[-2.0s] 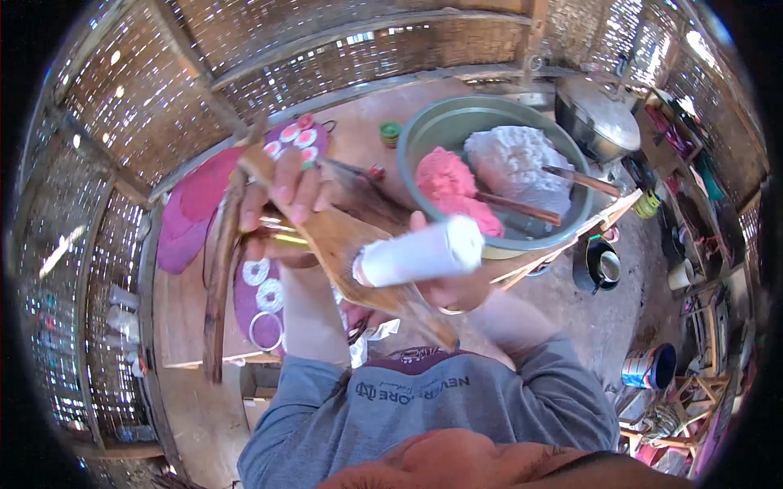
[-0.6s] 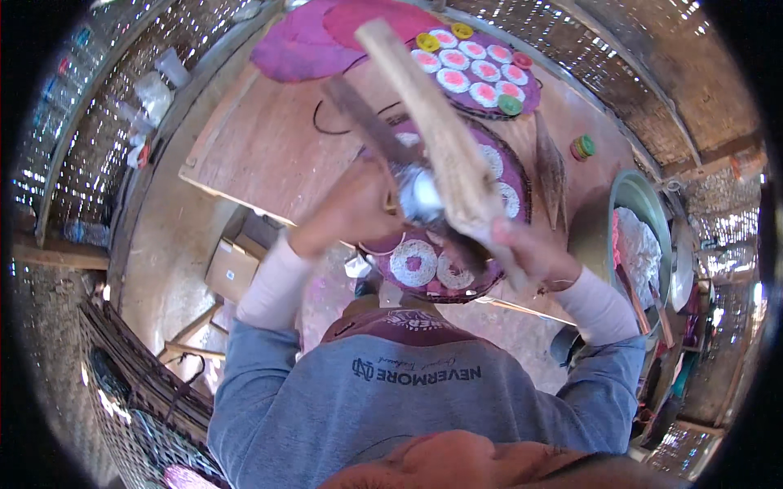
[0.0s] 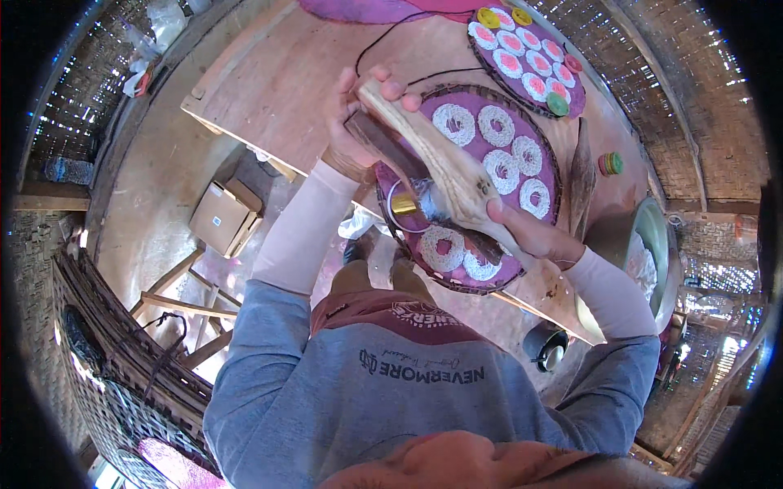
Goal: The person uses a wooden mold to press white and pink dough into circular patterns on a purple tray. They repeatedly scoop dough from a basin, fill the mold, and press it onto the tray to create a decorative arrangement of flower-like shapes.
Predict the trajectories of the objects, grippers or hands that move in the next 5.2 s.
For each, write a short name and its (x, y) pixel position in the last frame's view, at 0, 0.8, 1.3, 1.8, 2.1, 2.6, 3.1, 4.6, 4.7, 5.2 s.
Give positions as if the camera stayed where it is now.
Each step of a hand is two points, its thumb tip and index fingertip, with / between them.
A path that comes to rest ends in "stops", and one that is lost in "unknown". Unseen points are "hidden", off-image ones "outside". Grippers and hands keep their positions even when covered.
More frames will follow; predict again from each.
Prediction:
light wooden press plunger with white piston: (450, 177) (472, 173) (440, 186) (485, 153) (368, 65) (286, 66) (286, 62) (433, 93) (424, 94) (439, 90)
wooden press mold with gold barrel: (416, 189) (436, 179) (406, 194) (435, 133) (364, 117) (301, 102) (301, 98) (407, 108) (400, 109) (420, 107)
white plastic ring: (410, 208) (410, 208) (410, 208) (410, 208) (417, 204) (414, 160) (406, 146) (402, 151) stops
left hand: (344, 71)/(376, 75) (358, 82)/(369, 96) (332, 96)/(346, 110) (447, 189)/(456, 138) (374, 122)/(360, 89) (310, 123)/(304, 106) (306, 118)/(306, 107) (299, 29)/(324, 45) (299, 32)/(319, 50) (329, 46)/(341, 57)
right hand: (487, 199)/(462, 231) (490, 207)/(497, 232) (466, 216)/(485, 244) (503, 190)/(472, 200) (418, 234)/(430, 164) (413, 199)/(434, 119) (429, 152)/(425, 123) (460, 130)/(454, 175) (454, 133)/(456, 179) (470, 130)/(496, 176)

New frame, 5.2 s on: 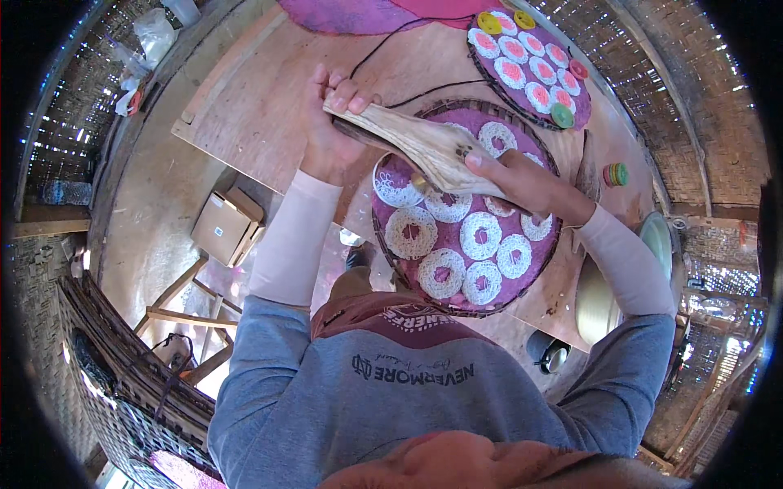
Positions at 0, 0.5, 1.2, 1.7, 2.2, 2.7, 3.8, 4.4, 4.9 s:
light wooden press plunger with white piston: (431, 149) (400, 163) (349, 76) (256, 72) (310, 39) (319, 43) (326, 41) stops
wooden press mold with gold barrel: (410, 169) (381, 181) (339, 110) (258, 95) (310, 54) (316, 57) (327, 66) stops
dark wooden press plunger with white piston: (587, 171) (587, 171) (587, 171) (587, 171) (587, 171) (588, 187) (646, 336) (708, 258) (666, 211)
dark wooden press mold with red barrel: hidden hidden hidden hidden (591, 202) (589, 194) (564, 285) (676, 287) (639, 237)
white plastic ring: (399, 181) (399, 181) (461, 156) (505, 141) (556, 288) stops
wooden dough spatula: (627, 336) (627, 336) (627, 336) (627, 336) (627, 336) (627, 336) (627, 336) (627, 336) (653, 324)
left hand: (317, 69)/(330, 82) (282, 81)/(294, 95) (368, 108)/(366, 81) (269, 98)/(264, 91) (309, 63)/(300, 56) (316, 69)/(295, 52) (538, 319)/(566, 294) (680, 304)/(696, 259) (657, 236)/(655, 209)
right hand: (470, 160)/(496, 204) (437, 172)/(468, 211) (425, 178)/(425, 137) (496, 168)/(513, 123) (547, 278)/(572, 266) (573, 206)/(590, 209) (661, 337)/(679, 315) (672, 308)/(668, 291) (644, 320)/(644, 320)

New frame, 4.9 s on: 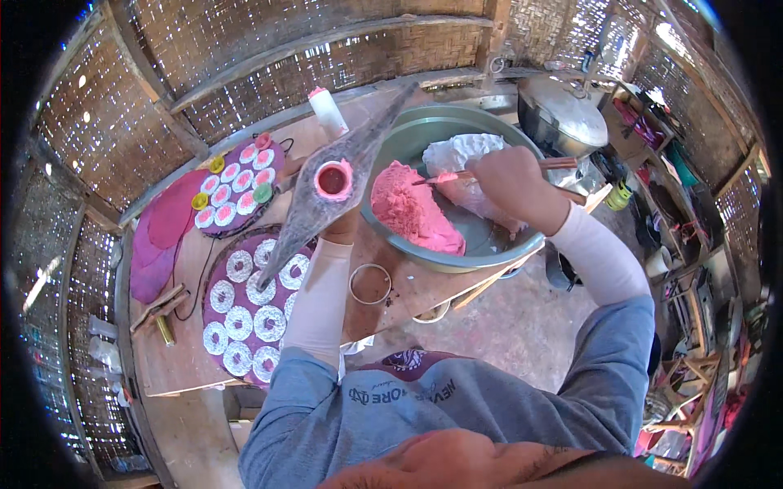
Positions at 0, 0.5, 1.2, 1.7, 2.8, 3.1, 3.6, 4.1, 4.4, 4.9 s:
dark wooden press plunger with white piston: (333, 132) (345, 144) (346, 117) (319, 124) (293, 201) (258, 304) (257, 263) (208, 320) (185, 298) (188, 305)
dark wooden press mold with red barrel: (333, 183) (360, 190) (363, 173) (355, 164) (187, 213) (164, 286) (205, 314) (218, 348) (187, 324) (186, 331)
wooden dough spatula: (489, 172) (475, 181) (496, 190) (482, 176) (473, 204) (453, 204) (453, 204) (453, 204) (453, 204) hidden
left hand: (337, 160)/(318, 152) (360, 171)/(341, 165) (355, 143)/(342, 140) (365, 154)/(354, 146) (219, 198)/(218, 183) (179, 290)/(175, 267) (227, 313)/(214, 302) (243, 359)/(230, 342) (203, 336)/(186, 304) (135, 322)/(139, 312)
right hand: (471, 187)/(478, 185) (434, 205)/(424, 201) (515, 198)/(491, 194) (438, 178)/(432, 166) (440, 198)/(446, 193) (261, 270)/(237, 285) (240, 280)/(242, 254) (213, 355)/(207, 299) (195, 311)/(215, 331) (202, 291)/(225, 316)

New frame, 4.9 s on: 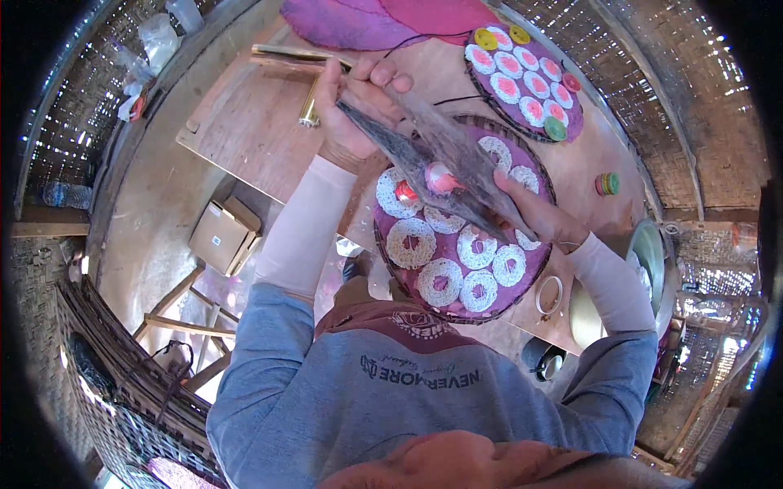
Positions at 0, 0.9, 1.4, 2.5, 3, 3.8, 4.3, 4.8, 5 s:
dark wooden press plunger with white piston: (455, 153) (444, 140) (476, 177) (484, 132) (519, 129) (540, 168) (524, 181) (508, 229) (504, 231)
dark wooden press mold with red barrel: (422, 177) (420, 164) (454, 196) (468, 151) (506, 147) (528, 190) (509, 192) (492, 242) (487, 244)
left hand: (317, 60)/(361, 62) (334, 52)/(349, 71) (404, 90)/(411, 108) (411, 51)/(415, 66) (467, 46)/(467, 62) (496, 75)/(497, 94) (487, 97)/(485, 114) (475, 139)/(472, 159) (472, 139)/(467, 160)
right hand: (497, 170)/(462, 202) (495, 172)/(473, 197) (516, 202)/(499, 238) (513, 147)/(505, 187) (553, 147)/(538, 186) (569, 191)/(539, 210) (551, 206)/(539, 234) (535, 254)/(520, 280) (526, 256)/(518, 286)

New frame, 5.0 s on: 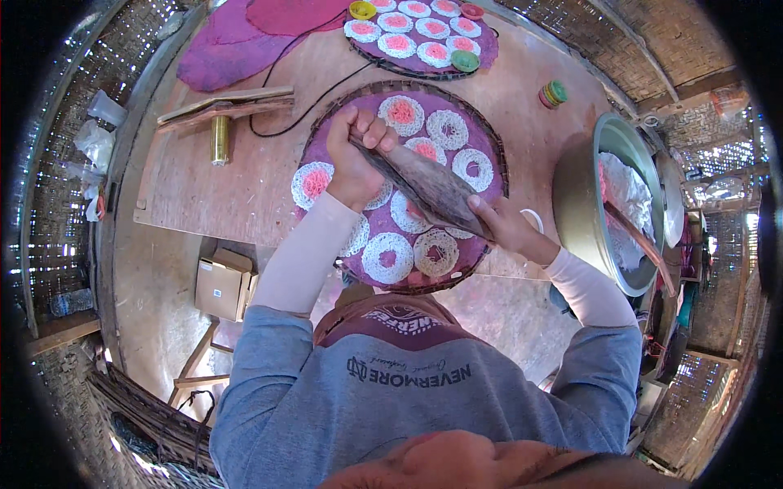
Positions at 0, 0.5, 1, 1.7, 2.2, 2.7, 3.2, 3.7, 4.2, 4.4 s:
dark wooden press plunger with white piston: (431, 183) (417, 151) (546, 216) (657, 173) (653, 136) (609, 115) (641, 128) (648, 133) (656, 112) (664, 129)
dark wooden press mold with red barrel: (418, 203) (403, 186) (476, 209) (569, 162) (622, 188) (575, 180) (620, 167) (635, 175) (651, 142) (659, 165)
wooden dough spatula: (631, 230) (631, 230) (631, 230) (646, 231) (657, 231) (632, 192) (650, 241) (713, 265) (704, 262) (693, 263)
left hand: (352, 109)/(356, 131) (431, 197)/(436, 140) (489, 213)/(491, 198) (581, 160)/(583, 138) (639, 162)/(640, 145) (595, 151)/(586, 124) (626, 160)/(639, 144) (636, 175)/(650, 157) (658, 153)/(654, 127) (666, 170)/(659, 143)
right hand: (471, 199)/(483, 234) (480, 184)/(479, 204) (571, 127)/(568, 121) (694, 203)/(687, 193) (634, 210)/(634, 210) (607, 180)/(605, 179) (621, 230)/(617, 221) (677, 234)/(681, 220) (673, 240)/(674, 231) (659, 231)/(662, 218)

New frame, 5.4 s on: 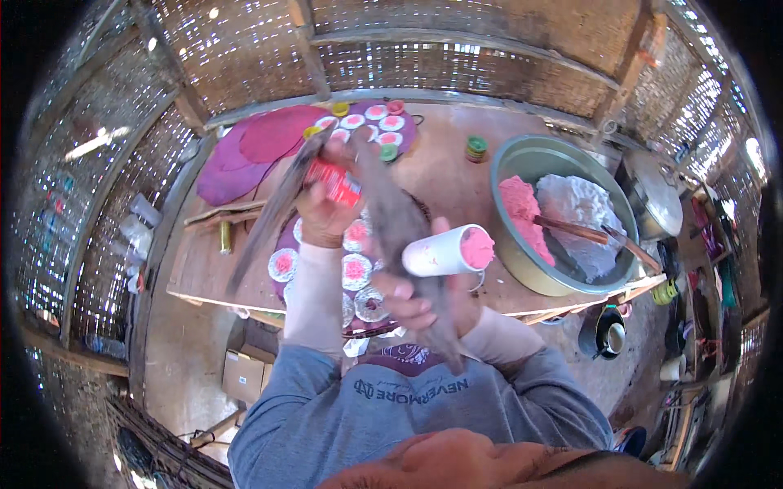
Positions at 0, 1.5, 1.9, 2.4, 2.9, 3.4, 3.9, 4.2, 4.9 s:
dark wooden press plunger with white piston: (406, 244) (282, 253) (287, 264) (274, 259) (323, 284) (336, 271) (374, 276) (360, 258) (384, 240)
dark wooden press mold with red barrel: (300, 183) (278, 280) (287, 288) (272, 282) (320, 306) (329, 293) (369, 297) (354, 279) (383, 255)
left hand: (324, 184)/(326, 156) (186, 257)/(209, 238) (218, 262)/(228, 264) (198, 257)/(210, 261) (245, 271)/(256, 279) (248, 257)/(264, 262) (292, 252)/(303, 263) (267, 228)/(287, 239) (316, 208)/(326, 220)
right hand: (451, 208)/(379, 232) (315, 248)/(328, 276) (318, 259)/(349, 284) (312, 252)/(336, 273) (356, 282)/(388, 298) (375, 265)/(388, 289) (405, 275)/(429, 295) (403, 258)/(418, 281) (421, 242)/(450, 264)

